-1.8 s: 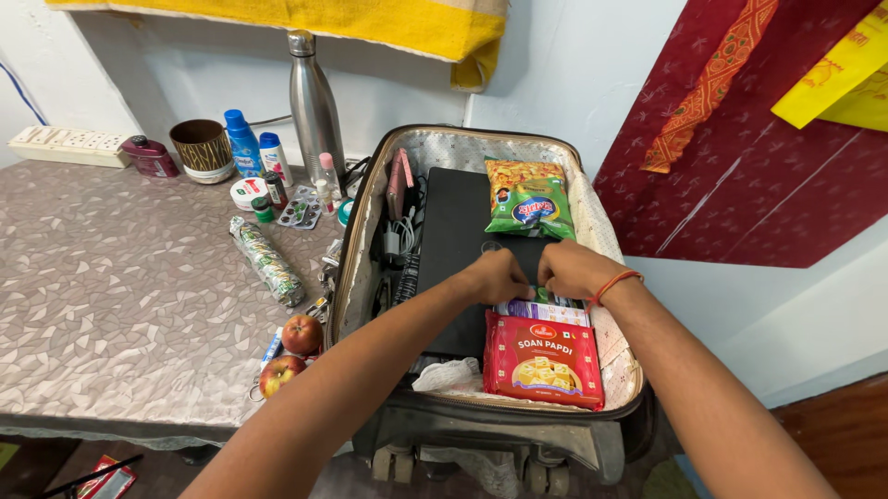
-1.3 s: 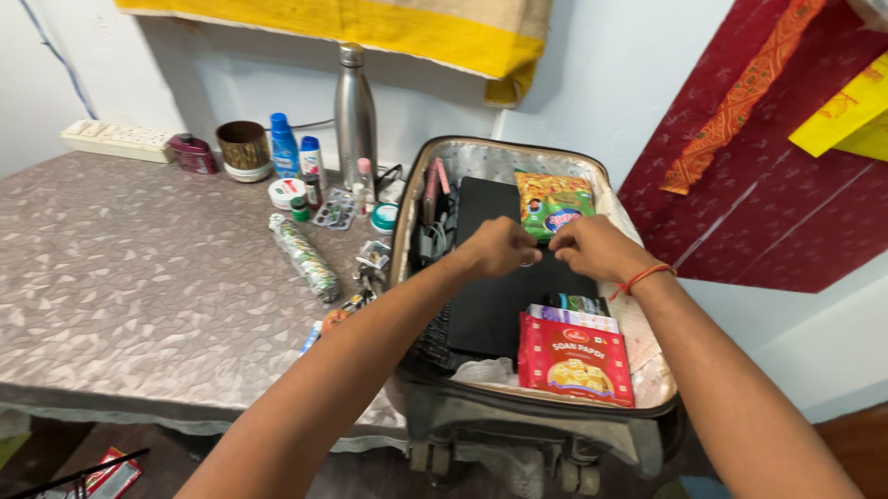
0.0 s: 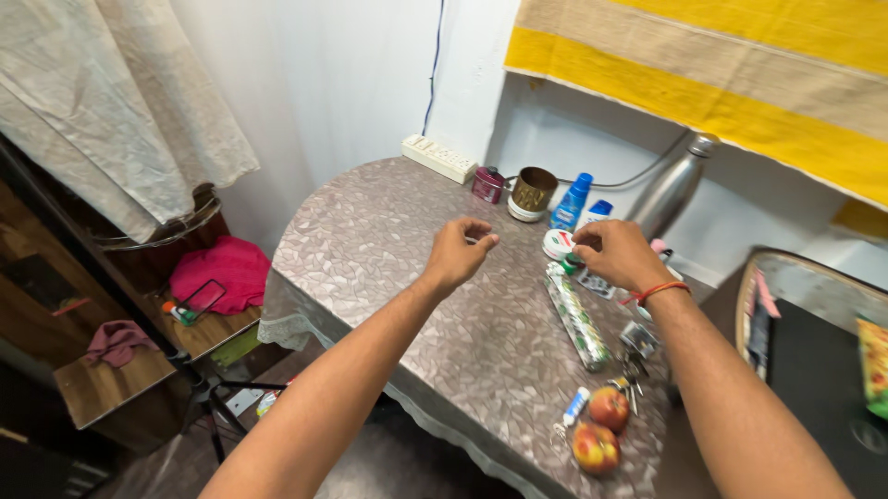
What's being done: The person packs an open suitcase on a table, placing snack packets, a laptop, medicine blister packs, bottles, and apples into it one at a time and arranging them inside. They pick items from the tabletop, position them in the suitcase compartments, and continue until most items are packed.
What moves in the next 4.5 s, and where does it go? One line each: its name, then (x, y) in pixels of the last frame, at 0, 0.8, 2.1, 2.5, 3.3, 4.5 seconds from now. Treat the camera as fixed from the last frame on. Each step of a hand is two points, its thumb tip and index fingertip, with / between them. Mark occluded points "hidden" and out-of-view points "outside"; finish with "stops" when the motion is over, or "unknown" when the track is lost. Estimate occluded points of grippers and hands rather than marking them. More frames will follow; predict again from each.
maroon perfume bottle: (487, 184) (487, 184) (485, 190) (484, 192) (488, 217) (514, 183)
left hand: (495, 237)/(488, 230) (503, 222)/(493, 214) (476, 212)/(468, 187) (481, 210)/(472, 189) (483, 228)/(479, 212) (506, 189)/(495, 181)
right hand: (576, 250)/(573, 240) (539, 223)/(541, 216) (484, 215)/(509, 184) (488, 214)/(509, 203) (493, 238)/(508, 227) (523, 198)/(532, 160)

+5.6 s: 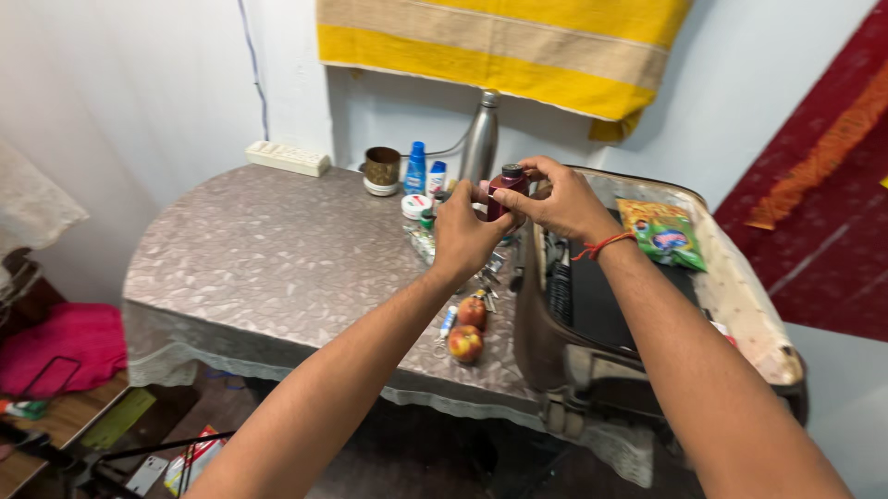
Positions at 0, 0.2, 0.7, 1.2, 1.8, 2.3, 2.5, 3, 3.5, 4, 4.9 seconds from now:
maroon perfume bottle: (506, 195) (565, 197) (603, 249) (672, 275) (687, 286) (677, 281) stops
left hand: (520, 213)/(483, 203) (565, 221)/(532, 211) (587, 274)/(561, 237) (637, 277)/(619, 258) (658, 288)/(636, 277) (653, 291)/(644, 283) (651, 278)/(632, 259) (549, 229)/(539, 209) (412, 229)/(400, 211) (357, 225)/(344, 209) (400, 228)/(392, 218)
right hand: (500, 197)/(516, 169) (552, 205)/(561, 178) (585, 251)/(577, 237) (639, 262)/(655, 252) (663, 287)/(673, 277) (665, 295)/(677, 290) (665, 277)/(681, 276) (581, 231)/(583, 224) (478, 213)/(479, 211) (424, 199)/(427, 198) (425, 224)/(437, 226)

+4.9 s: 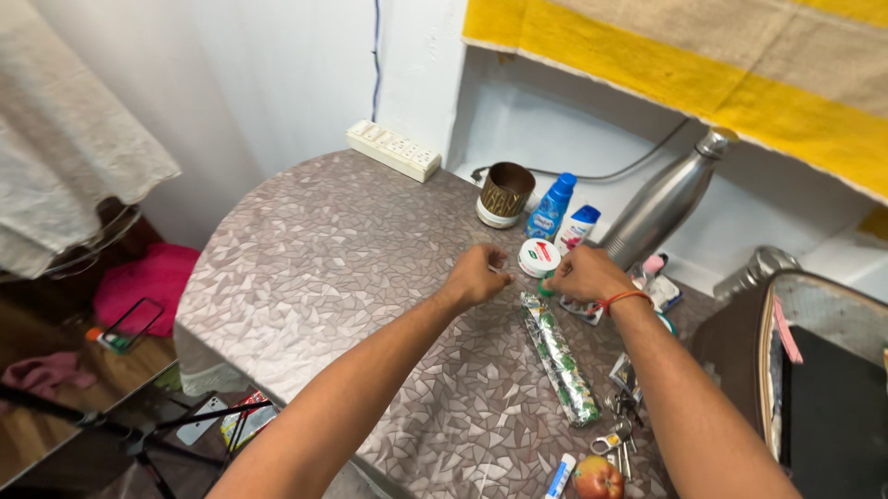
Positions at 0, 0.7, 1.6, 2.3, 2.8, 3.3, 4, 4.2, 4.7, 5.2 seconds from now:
green and silver foil biscuit pack: (559, 359) (562, 375) (692, 382) outside outside outside outside outside outside outside
left hand: (512, 279)/(502, 258) (541, 326)/(536, 328) (718, 277)/(707, 286) outside outside/(883, 393) outside outside outside outside outside
right hand: (548, 286)/(563, 290) (550, 375)/(575, 361) (681, 359)/(714, 359) outside outside outside outside outside outside outside

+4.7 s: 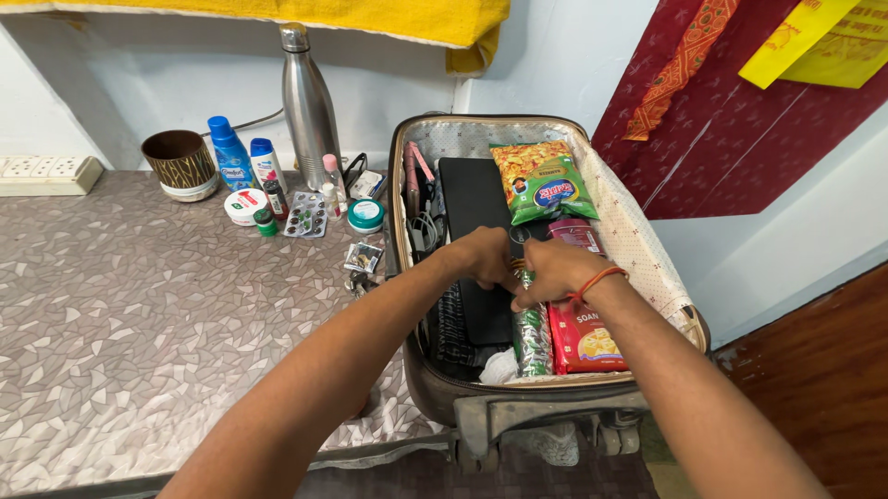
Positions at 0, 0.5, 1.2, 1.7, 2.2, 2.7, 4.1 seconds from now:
green and silver foil biscuit pack: (531, 323) (532, 322) (526, 298) stops
left hand: (514, 293)/(498, 278) (504, 288)/(501, 274) (471, 218)/(473, 212) (319, 169)/(305, 187) (228, 188)/(223, 183) (240, 206)/(232, 201) (255, 232)/(252, 209)
right hand: (518, 312)/(535, 264) (518, 312)/(523, 263) (509, 204)/(517, 212) (397, 139)/(418, 146) (307, 154)/(319, 145) (289, 204)/(299, 199) (276, 233)/(296, 216)

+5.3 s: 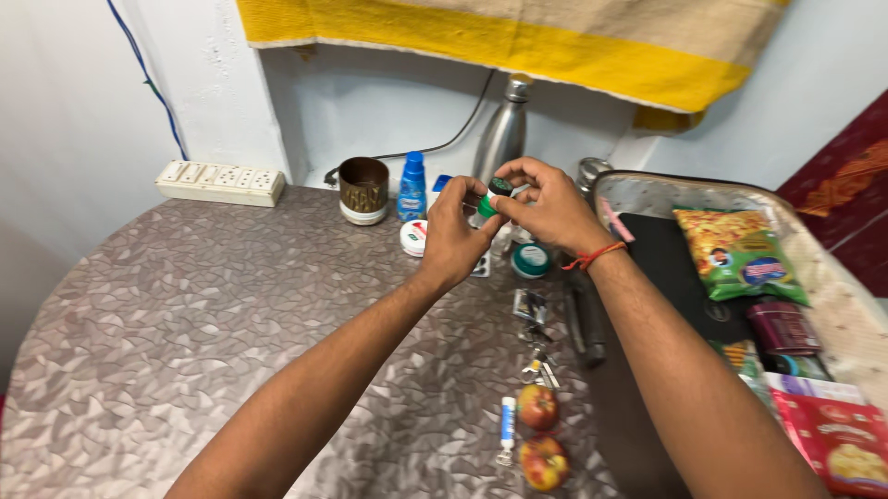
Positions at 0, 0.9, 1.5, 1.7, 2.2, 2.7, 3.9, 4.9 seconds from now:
small green balm bottle: (494, 198) (658, 236) (710, 217) (725, 205) (697, 195) (684, 206) (689, 211) (702, 212)
left hand: (504, 216)/(480, 192) (645, 246)/(630, 224) (674, 231)/(659, 210) (664, 214)/(654, 196) (629, 213)/(618, 193) (648, 220)/(621, 208) (654, 228)/(630, 201) (543, 191)/(528, 207)
right hand: (494, 202)/(498, 178) (651, 238)/(644, 210) (713, 224)/(705, 200) (725, 212)/(724, 192) (700, 201)/(702, 185) (682, 213)/(689, 196) (703, 210)/(694, 212) (605, 182)/(585, 177)

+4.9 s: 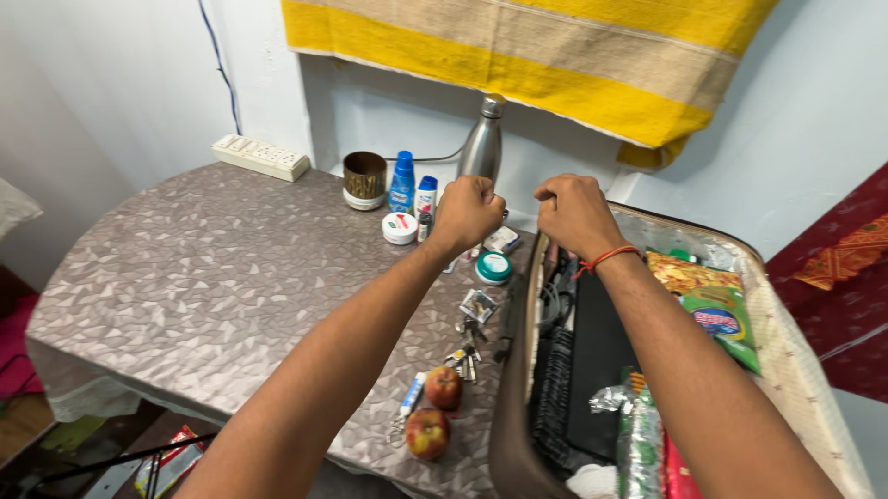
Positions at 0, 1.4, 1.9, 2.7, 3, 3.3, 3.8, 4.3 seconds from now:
small dark red bottle with black cap: (425, 227) (425, 227) (425, 227) (426, 234) (420, 227) (412, 211) (405, 170) (419, 165)
left hand: (494, 201)/(480, 212) (398, 227)/(395, 212) (411, 246)/(418, 219) (417, 258)/(425, 222) (418, 257)/(425, 222) (418, 252)/(420, 211) (422, 205)/(419, 167) (437, 198)/(427, 152)
right hand: (553, 202)/(540, 195) (423, 230)/(429, 205) (422, 249)/(442, 220) (430, 254)/(445, 243) (432, 256)/(443, 251) (425, 234)/(435, 230) (423, 193)/(437, 189) (430, 182)/(446, 178)

